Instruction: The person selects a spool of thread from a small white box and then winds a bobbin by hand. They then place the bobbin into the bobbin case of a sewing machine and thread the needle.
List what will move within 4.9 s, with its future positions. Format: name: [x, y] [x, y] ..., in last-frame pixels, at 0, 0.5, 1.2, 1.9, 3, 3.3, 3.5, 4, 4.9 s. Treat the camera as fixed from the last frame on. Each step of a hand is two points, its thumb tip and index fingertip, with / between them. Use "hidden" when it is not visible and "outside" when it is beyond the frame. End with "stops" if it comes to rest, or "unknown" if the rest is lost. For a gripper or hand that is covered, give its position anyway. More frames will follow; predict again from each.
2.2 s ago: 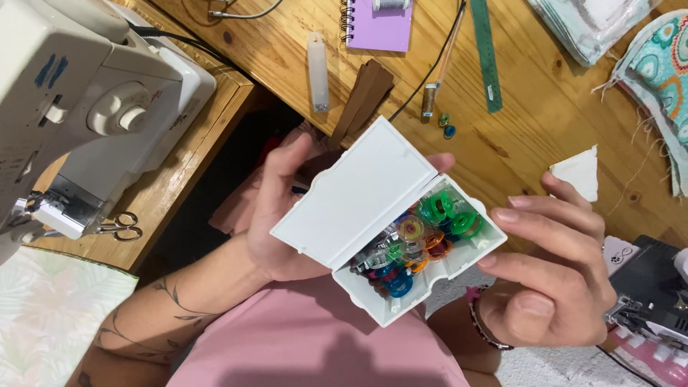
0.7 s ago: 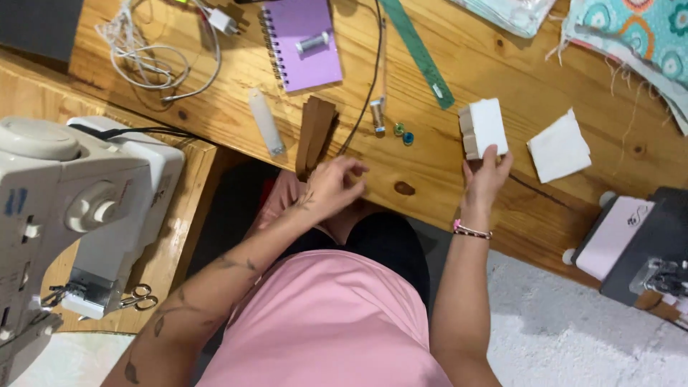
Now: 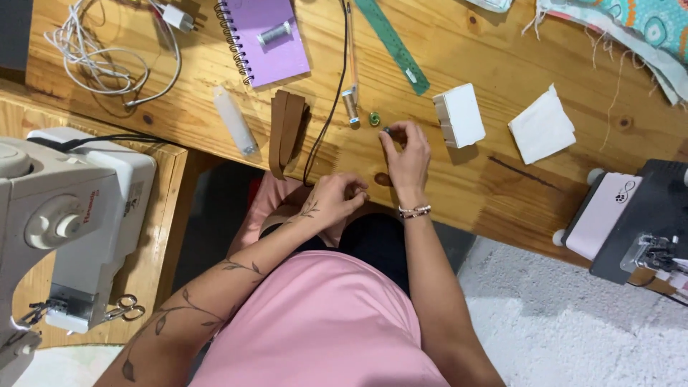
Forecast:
blue plastic bobbin: [387, 131] [377, 161] [377, 160] [374, 131] hidden hidden hidden hidden hidden
spool of tan thread: [351, 109] [351, 109] [351, 109] [351, 109] [341, 123] [304, 151] [260, 172] [223, 256] [210, 260]
left hand: [363, 195]/[365, 188] [375, 173]/[382, 154] [376, 168]/[377, 152] [356, 131]/[355, 131] [330, 128]/[334, 127] [278, 156]/[287, 152] [220, 185]/[230, 176] [54, 374]/[42, 343] outside
right hand: [380, 133]/[391, 129] [370, 167]/[377, 147] [370, 165]/[372, 151] [369, 135]/[369, 123] [353, 138]/[361, 125] [314, 162]/[313, 143] [268, 186]/[271, 159] [220, 273]/[230, 233] [199, 296]/[221, 277]

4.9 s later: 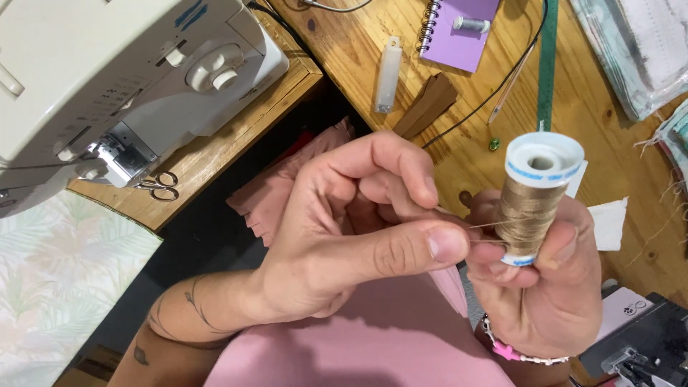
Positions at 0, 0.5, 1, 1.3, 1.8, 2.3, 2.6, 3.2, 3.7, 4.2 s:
spool of tan thread: [531, 202] [545, 193] [537, 184] [533, 171] [520, 151] [512, 134] [491, 153] [536, 185] [533, 205] [547, 216]
left hand: [446, 241]/[425, 208] [456, 233]/[448, 203] [444, 217]/[437, 193] [430, 209]/[412, 184] [414, 201]/[381, 182] [405, 180]/[379, 170] [418, 173]/[405, 161] [465, 163]/[470, 155] [554, 221]/[556, 211] [576, 237]/[570, 238]
right hand: [559, 231]/[504, 220] [569, 224]/[491, 203] [557, 217]/[519, 212] [547, 210]/[514, 203] [527, 192]/[527, 169] [519, 176]/[526, 153] [503, 178]/[502, 162] [544, 206]/[539, 192] [544, 230]/[534, 210] [560, 240]/[543, 227]

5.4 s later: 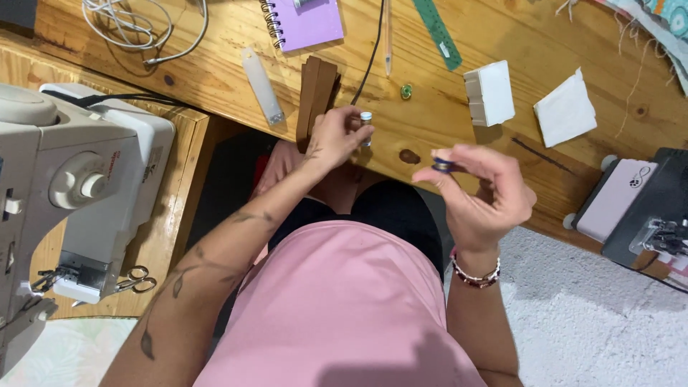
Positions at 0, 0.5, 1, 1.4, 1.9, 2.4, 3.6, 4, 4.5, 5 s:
blue plastic bobbin: [443, 166] [428, 167] [349, 193] [367, 276] outside outside outside outside hidden hidden
spool of tan thread: [365, 128] [379, 107] [381, 125] [381, 125] [381, 125] [381, 125] hidden hidden hidden hidden
left hand: [375, 131]/[368, 117] [392, 107]/[376, 94] [347, 206]/[347, 180] [365, 283]/[358, 269] outside outside outside [83, 371]/[93, 367] [118, 320]/[123, 319] [86, 297]/[69, 307]
right hand: [425, 166]/[465, 146] [410, 177]/[438, 161] [337, 200]/[349, 183] [358, 289]/[361, 273] outside outside outside outside [115, 285]/[108, 297] [91, 269]/[85, 278]

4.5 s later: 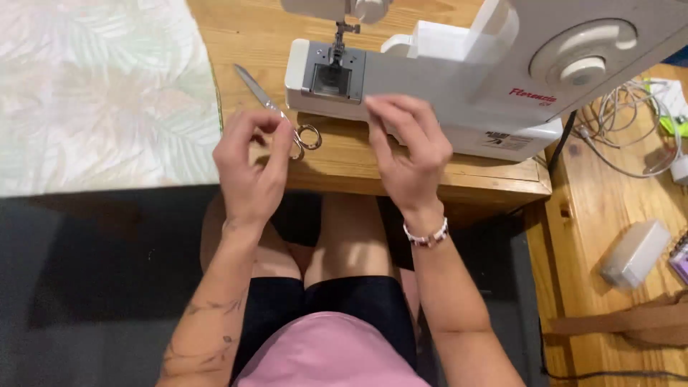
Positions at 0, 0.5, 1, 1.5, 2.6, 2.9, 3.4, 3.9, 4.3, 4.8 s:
blue plastic bobbin: hidden hidden hidden hidden [370, 63] [393, 73] [393, 72] [386, 83] [377, 94] [293, 133]
bobbin with black thread: hidden hidden hidden hidden [331, 81] [331, 81] [331, 81] [331, 81] [336, 87] [241, 61]
clear plastic bobbin cover plate: [330, 82] [330, 82] [328, 84] [330, 89] [341, 149] stops
left hand: [287, 119]/[285, 126] [327, 77]/[314, 55] [328, 86]/[305, 29] [338, 106]/[333, 88] [301, 77]/[333, 83] [299, 63]/[331, 74] [297, 62]/[331, 75] [308, 67]/[324, 82] [326, 93]/[328, 81] [255, 75]/[244, 51]
right hand: [375, 110]/[367, 100] [376, 83]/[371, 74] [376, 89]/[372, 82] [366, 116]/[367, 106] [364, 59]/[360, 56] [397, 74]/[386, 68] [401, 74]/[391, 68] [396, 82]/[387, 77] [381, 95]/[377, 84] [295, 137]/[286, 126]

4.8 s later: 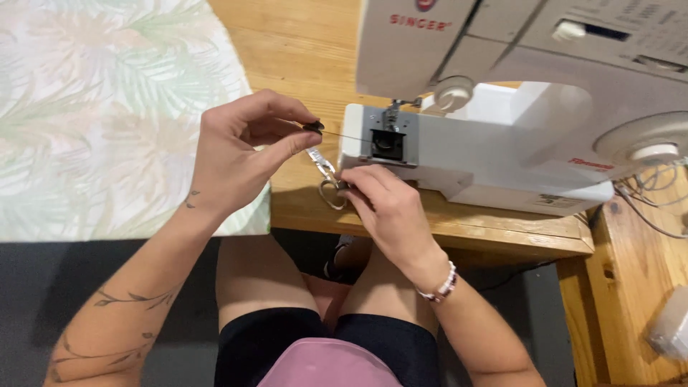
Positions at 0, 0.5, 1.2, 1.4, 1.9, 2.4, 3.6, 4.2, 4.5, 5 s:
blue plastic bobbin: [343, 185] [341, 191] [338, 198] stops
bobbin with black thread: [313, 128] [237, 129] [308, 202] [351, 238] [402, 258] [421, 268] [478, 329] [520, 319] [558, 305] [572, 298]
left hand: [322, 138]/[314, 117] [254, 141]/[231, 122] [313, 218]/[309, 184] [346, 254]/[348, 207] [397, 268]/[402, 243] [414, 275]/[420, 231] [471, 340]/[475, 293] [514, 331]/[523, 295] [551, 316]/[553, 280] [563, 306]/[575, 276]
right hand: [344, 189]/[337, 179] [337, 207]/[327, 192] [354, 215]/[342, 230] [383, 208]/[380, 236] [399, 274]/[397, 292] [420, 289]/[430, 312] [474, 293]/[474, 312] [544, 304]/[534, 327] [538, 299]/[538, 322] [579, 281]/[565, 306]

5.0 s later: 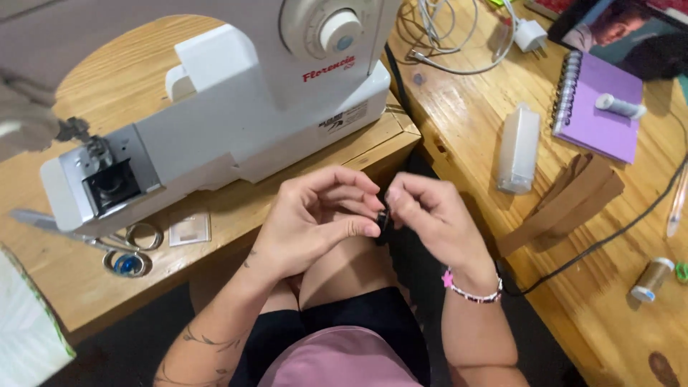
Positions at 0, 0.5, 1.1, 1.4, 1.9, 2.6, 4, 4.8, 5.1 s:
small white plastic bobbin box: hidden hidden hidden outside outside outside outside [681, 372] [658, 357]
bobbin with black thread: [382, 219] [370, 224] [438, 242] [475, 268] [584, 354] [583, 341] outside [641, 360] hidden
left hand: [379, 232]/[376, 194] [370, 235]/[366, 198] [435, 257]/[434, 215] [471, 282]/[464, 240] [577, 347]/[580, 316] [575, 360]/[594, 336] outside [634, 373]/[656, 358] [618, 327]/[653, 333]
right hand: [391, 191]/[398, 219] [379, 208]/[389, 235] [455, 224]/[448, 249] [462, 285]/[482, 262] [573, 366]/[598, 346] [588, 339]/[628, 352] outside outside [588, 374]/outside

